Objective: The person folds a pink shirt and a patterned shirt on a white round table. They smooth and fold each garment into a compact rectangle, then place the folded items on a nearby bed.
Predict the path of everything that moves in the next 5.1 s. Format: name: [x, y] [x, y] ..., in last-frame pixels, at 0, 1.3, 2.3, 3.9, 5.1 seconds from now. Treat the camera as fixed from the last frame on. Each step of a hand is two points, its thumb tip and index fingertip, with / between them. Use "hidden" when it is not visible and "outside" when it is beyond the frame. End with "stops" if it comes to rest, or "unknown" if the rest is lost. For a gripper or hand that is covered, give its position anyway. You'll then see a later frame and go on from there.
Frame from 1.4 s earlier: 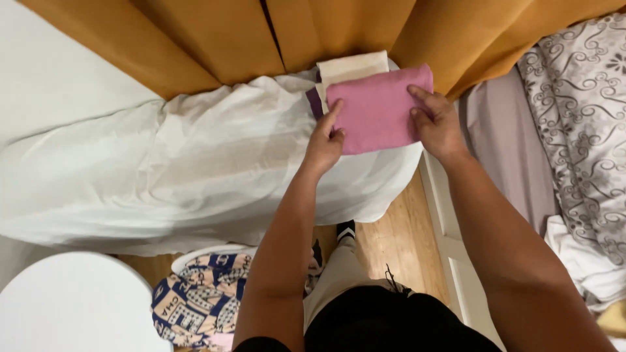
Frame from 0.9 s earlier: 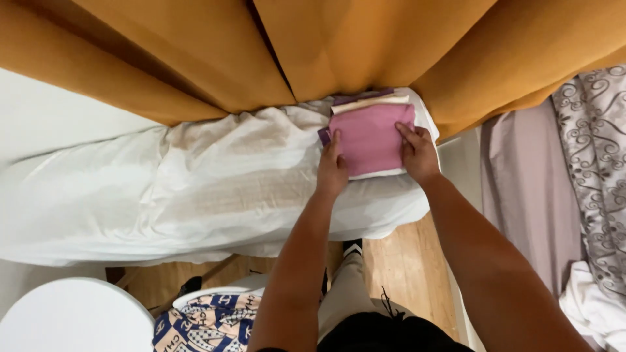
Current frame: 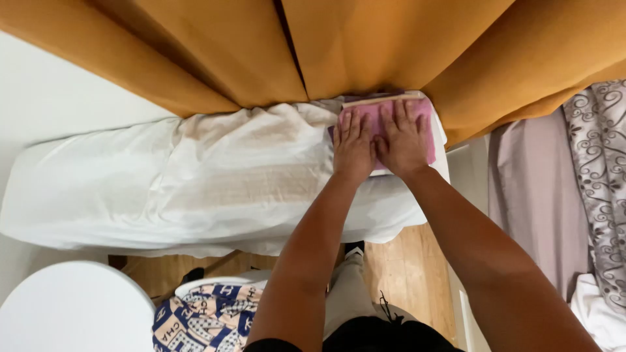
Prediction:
navy and peach checkered logo shirt: [205, 319] [205, 319] [186, 321] outside outside
left hand: [373, 142]/[368, 116] outside outside outside outside
right hand: [376, 140]/[382, 109] outside outside unknown

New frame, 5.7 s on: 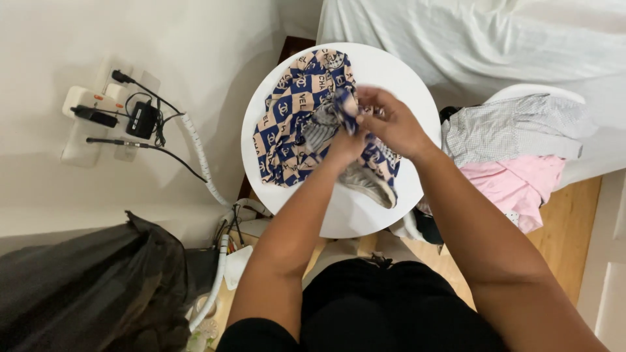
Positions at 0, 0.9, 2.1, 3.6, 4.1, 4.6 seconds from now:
navy and peach checkered logo shirt: [315, 122] [338, 123] [356, 110] hidden [539, 24] [373, 122]
left hand: [369, 125]/[364, 129] [393, 92]/[339, 72] [292, 46]/[287, 42] unknown
right hand: [360, 121]/[355, 102] [416, 76]/[410, 66] outside/[437, 14] unknown

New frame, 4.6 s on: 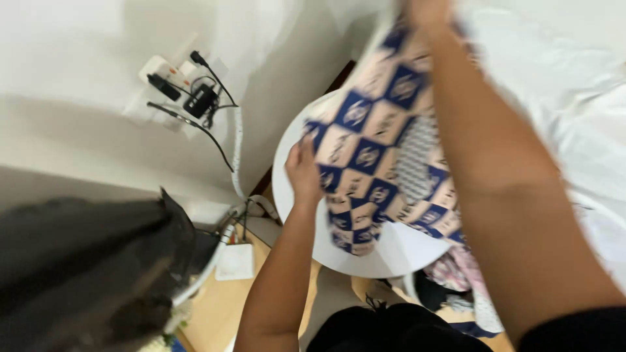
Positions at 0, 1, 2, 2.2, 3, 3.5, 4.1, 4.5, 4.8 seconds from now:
navy and peach checkered logo shirt: [406, 156] [421, 172] [441, 177] [441, 177] [442, 172] [422, 171] [410, 154] [408, 152] [414, 141]
left hand: [308, 140]/[315, 138] [377, 211]/[377, 202] [423, 158]/[422, 148] [420, 150]/[406, 125] [411, 149]/[392, 122] [416, 166]/[399, 141] [351, 131]/[334, 112] [369, 165]/[353, 149] [375, 143]/[359, 125]
right hand: [346, 26]/[342, 4] [452, 230]/[454, 227] [490, 158]/[498, 151] [495, 152]/[498, 149] [475, 176]/[500, 162] [445, 181]/[457, 164] [426, 130]/[441, 105] [419, 173]/[438, 154] [420, 149]/[442, 134]

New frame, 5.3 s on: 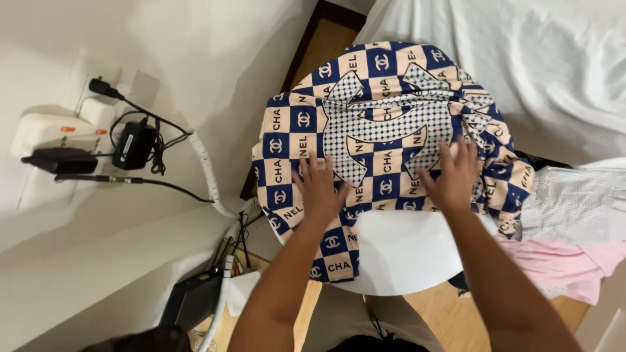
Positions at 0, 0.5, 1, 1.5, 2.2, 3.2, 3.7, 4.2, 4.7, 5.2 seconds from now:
navy and peach checkered logo shirt: [389, 132] [401, 154] [425, 202] [436, 220] [427, 205] [422, 187] [431, 205] [428, 222] [412, 224] [415, 229]
left hand: [348, 183]/[326, 156] [358, 242]/[337, 212] [387, 304]/[364, 269] [365, 336]/[374, 322] [317, 295]/[318, 278] [343, 245]/[328, 216] [371, 273]/[353, 243] [322, 247]/[322, 229] [315, 223]/[316, 214] [312, 240]/[312, 230]
right hand: [418, 170]/[444, 140] [512, 207]/[511, 207] [508, 268]/[507, 258] [457, 299]/[452, 290] [438, 275]/[447, 261] [400, 250]/[401, 226] [443, 267]/[448, 244] [360, 243]/[342, 229] [379, 194]/[376, 188] [399, 207]/[392, 201]

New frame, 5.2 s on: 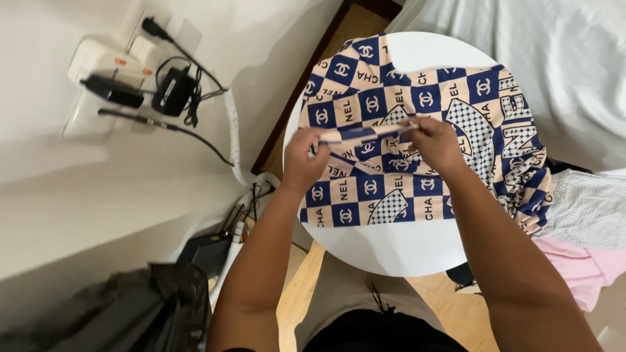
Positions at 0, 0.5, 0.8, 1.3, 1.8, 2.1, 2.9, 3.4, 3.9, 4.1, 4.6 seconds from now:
navy and peach checkered logo shirt: [421, 147] [425, 153] [428, 161] [436, 168] [452, 170] [450, 167] [471, 168] [490, 165] [482, 161] [473, 161] [452, 169]
left hand: [324, 144]/[325, 135] [339, 219]/[340, 210] [359, 209]/[356, 198] [377, 206]/[359, 173] [431, 214]/[430, 188] [494, 222]/[504, 213] [489, 218]/[503, 209] [516, 239]/[522, 234] [514, 190]/[510, 180] [511, 207]/[507, 192] [386, 214]/[374, 196]
right hand: [408, 132]/[401, 127] [416, 203]/[409, 194] [404, 190]/[400, 182] [407, 217]/[407, 197] [467, 234]/[475, 218] [489, 234]/[505, 213] outside/[615, 157] outside outside outside [492, 214]/[509, 196]

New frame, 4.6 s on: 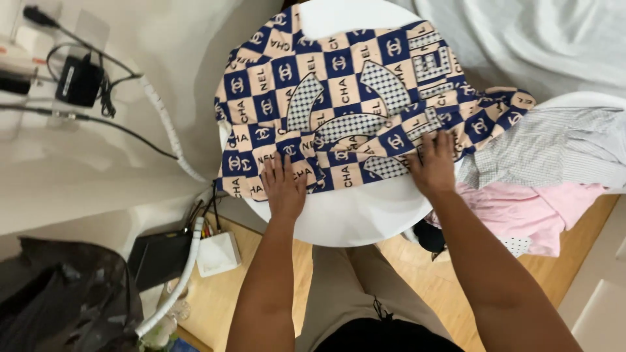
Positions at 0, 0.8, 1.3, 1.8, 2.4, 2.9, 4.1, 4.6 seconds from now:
navy and peach checkered logo shirt: [357, 115] [334, 114] [335, 126] [308, 121] [310, 113] [302, 107] [313, 149] [328, 145]
left hand: [301, 172]/[287, 156] [294, 136]/[293, 136] [285, 176]/[267, 160] [251, 160]/[236, 149] [211, 70]/[211, 78] [193, 64]/[201, 67] [229, 166]/[217, 155] [245, 166]/[231, 157]
right hand: [409, 155]/[423, 134] [378, 128]/[381, 125] [334, 177]/[333, 151] [311, 158]/[311, 140] [270, 48]/[281, 29] [272, 44]/[276, 47] [278, 160]/[278, 153] [304, 139]/[303, 135]

